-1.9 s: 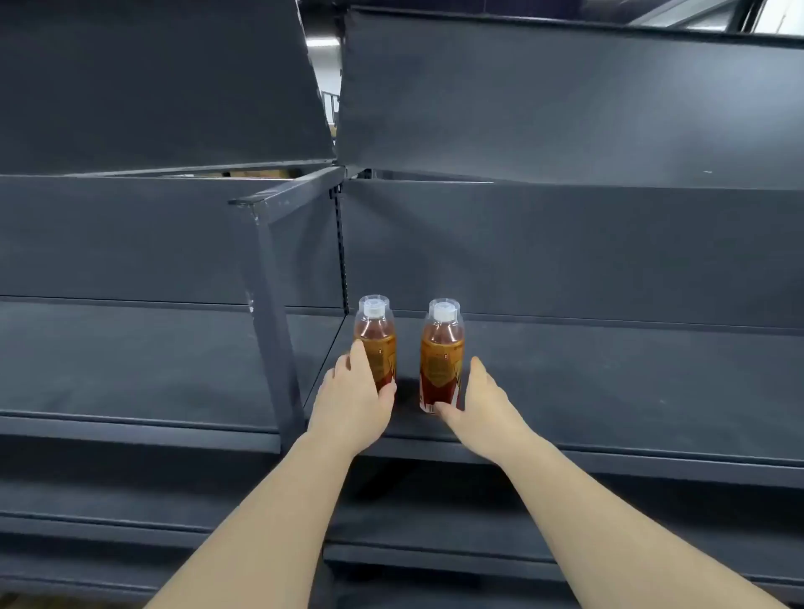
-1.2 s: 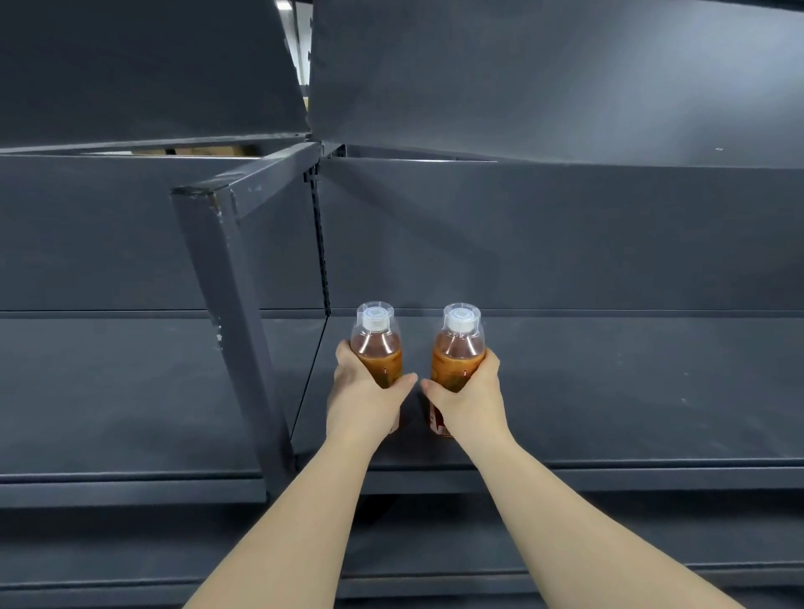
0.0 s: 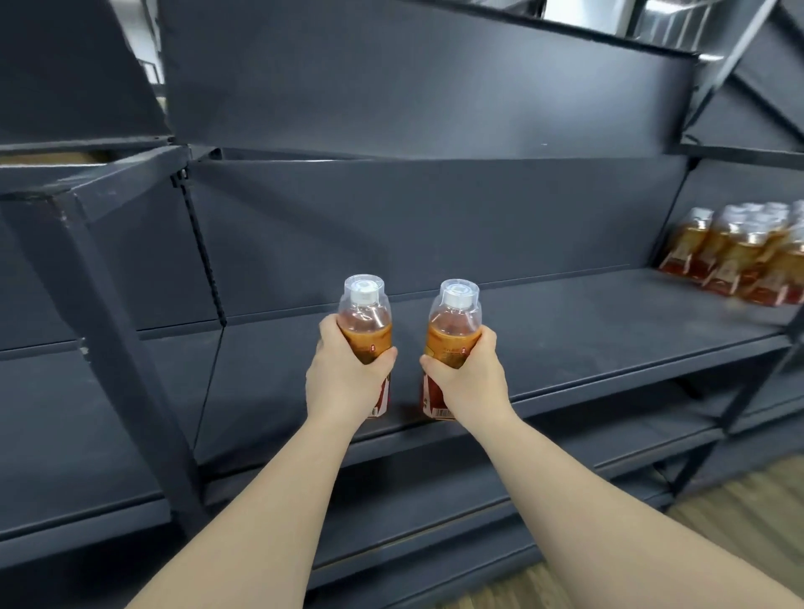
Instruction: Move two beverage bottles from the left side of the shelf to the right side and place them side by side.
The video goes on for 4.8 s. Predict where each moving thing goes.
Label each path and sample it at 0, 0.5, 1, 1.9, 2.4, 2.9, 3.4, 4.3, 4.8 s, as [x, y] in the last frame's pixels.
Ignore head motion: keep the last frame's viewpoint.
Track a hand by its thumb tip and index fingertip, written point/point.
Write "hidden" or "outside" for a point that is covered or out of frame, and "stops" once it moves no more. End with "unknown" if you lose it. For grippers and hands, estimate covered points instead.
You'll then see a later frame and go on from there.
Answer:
amber drink bottle with clear cap: [366, 344] [653, 359] outside outside outside outside outside outside outside
amber drink bottle with clear cap: [451, 347] [799, 394] outside outside outside outside outside outside outside
left hand: [393, 342]/[344, 316] [690, 364]/[631, 327] outside outside outside outside outside outside outside
right hand: [424, 350]/[463, 327] [745, 387]/outside outside outside outside outside outside outside outside

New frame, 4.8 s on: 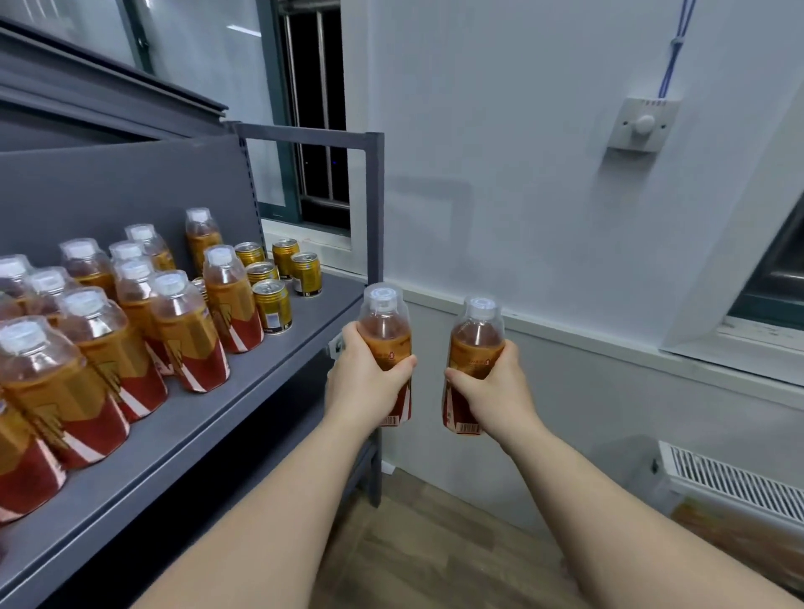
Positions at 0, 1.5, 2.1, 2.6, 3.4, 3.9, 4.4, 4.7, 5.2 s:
amber drink bottle with clear cap: [386, 352] [88, 417] [89, 417] [72, 443] hidden hidden hidden hidden hidden
amber drink bottle with clear cap: [474, 362] [173, 365] [175, 365] [170, 378] outside hidden hidden hidden hidden
left hand: [414, 352]/[366, 319] [127, 399]/[25, 407] [127, 400]/[24, 405] [118, 414]/outside unknown
right hand: [445, 367]/[482, 343] [148, 387]/[171, 334] [150, 388]/[173, 335] [142, 403]/[163, 344] outside unknown

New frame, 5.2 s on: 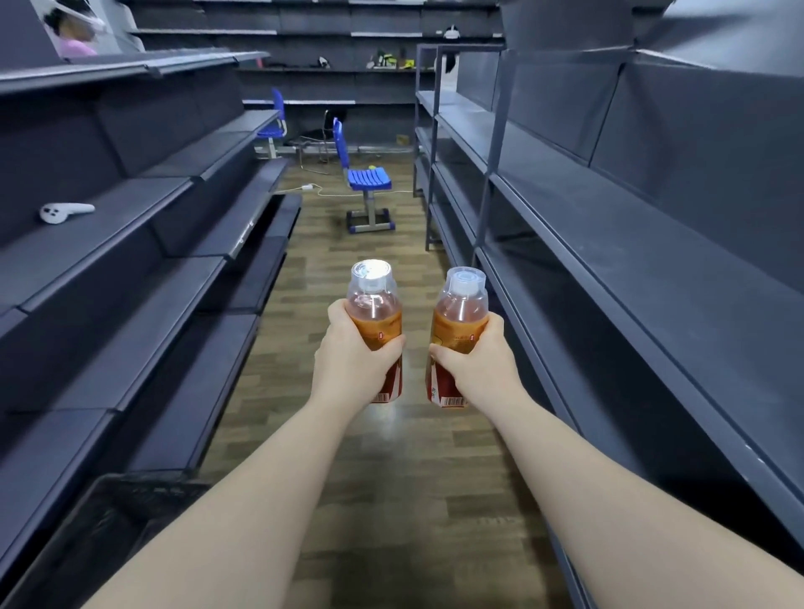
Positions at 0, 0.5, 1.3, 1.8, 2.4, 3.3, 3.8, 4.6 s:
amber drink bottle with clear cap: [374, 329] [363, 240] [397, 173] [406, 156] [427, 145] [539, 130] [579, 136] [594, 138]
amber drink bottle with clear cap: [457, 334] [425, 252] [441, 182] [443, 167] [459, 153] [578, 140] [605, 145] [613, 144]
left hand: [401, 331]/[356, 302] [382, 246]/[351, 224] [410, 176]/[385, 162] [417, 160]/[399, 149] [437, 150]/[423, 139] [549, 135]/[541, 122] [587, 143]/[586, 133] [601, 146]/[603, 133]
right hand: [430, 342]/[470, 312] [404, 255]/[433, 236] [426, 182]/[447, 169] [430, 167]/[448, 157] [446, 152]/[464, 144] [566, 139]/[588, 134] [596, 149]/[621, 147] [603, 151]/[634, 148]

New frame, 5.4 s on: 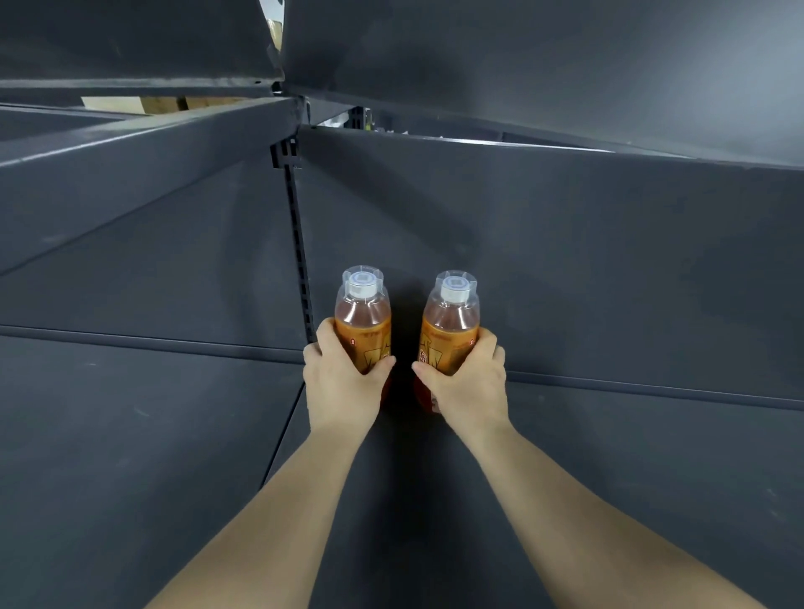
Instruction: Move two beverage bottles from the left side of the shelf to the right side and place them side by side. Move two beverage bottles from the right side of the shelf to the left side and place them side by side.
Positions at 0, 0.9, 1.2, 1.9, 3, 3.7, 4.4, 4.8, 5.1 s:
left hand: [392, 355]/[332, 318] [388, 367]/[343, 323] [385, 364]/[346, 325] [385, 362]/[352, 325] [431, 394]/[410, 375] outside unknown
right hand: [415, 358]/[470, 325] [405, 368]/[456, 336] [413, 368]/[455, 334] [411, 366]/[454, 332] [515, 433]/[526, 389] outside unknown

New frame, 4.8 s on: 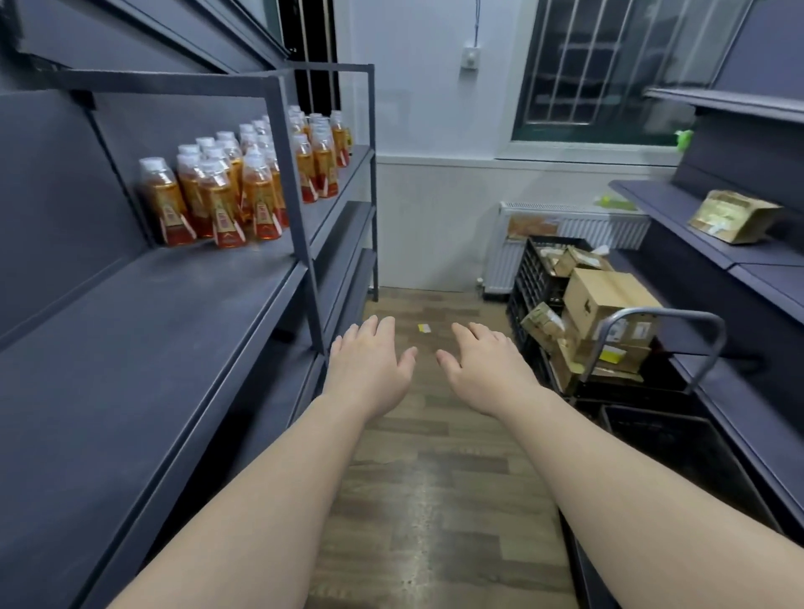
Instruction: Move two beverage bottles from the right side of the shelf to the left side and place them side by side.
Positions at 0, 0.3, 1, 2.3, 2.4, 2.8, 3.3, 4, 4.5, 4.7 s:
left hand: [410, 345]/[388, 320] [442, 319]/[423, 297] [453, 246]/[435, 235] [358, 193]/[334, 185] [346, 193]/[323, 186] [314, 187]/[292, 184] [294, 187]/[266, 184] [283, 186]/[262, 189] [283, 184]/[267, 187] [291, 183]/[275, 187]
right hand: [440, 349]/[455, 326] [470, 321]/[482, 303] [472, 249]/[479, 241] [372, 191]/[366, 187] [359, 193]/[352, 187] [323, 189]/[312, 178] [296, 189]/[285, 173] [282, 190]/[273, 174] [281, 188]/[277, 176] [290, 187]/[286, 176]

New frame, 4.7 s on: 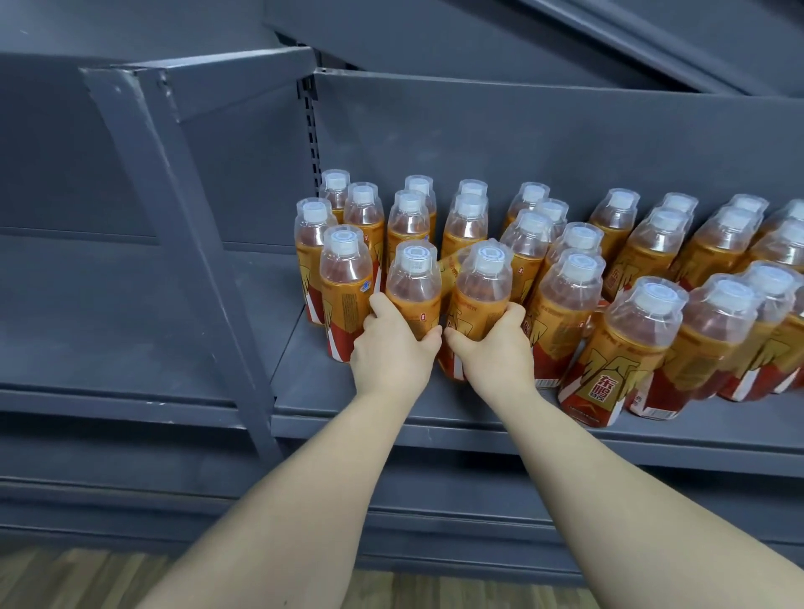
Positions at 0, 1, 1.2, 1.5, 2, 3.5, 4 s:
amber drink bottle with clear cap: [415, 305] [376, 342] [357, 356] [309, 383] [93, 442] outside outside
amber drink bottle with clear cap: [477, 309] [460, 365] [436, 385] [376, 426] [91, 519] outside outside
left hand: [437, 320]/[386, 301] [406, 376]/[342, 339] [379, 401]/[318, 361] [303, 448]/[239, 408] outside outside outside
right hand: [449, 324]/[496, 307] [426, 386]/[479, 351] [401, 406]/[456, 376] [340, 448]/[400, 409] [42, 559]/[138, 485] outside outside

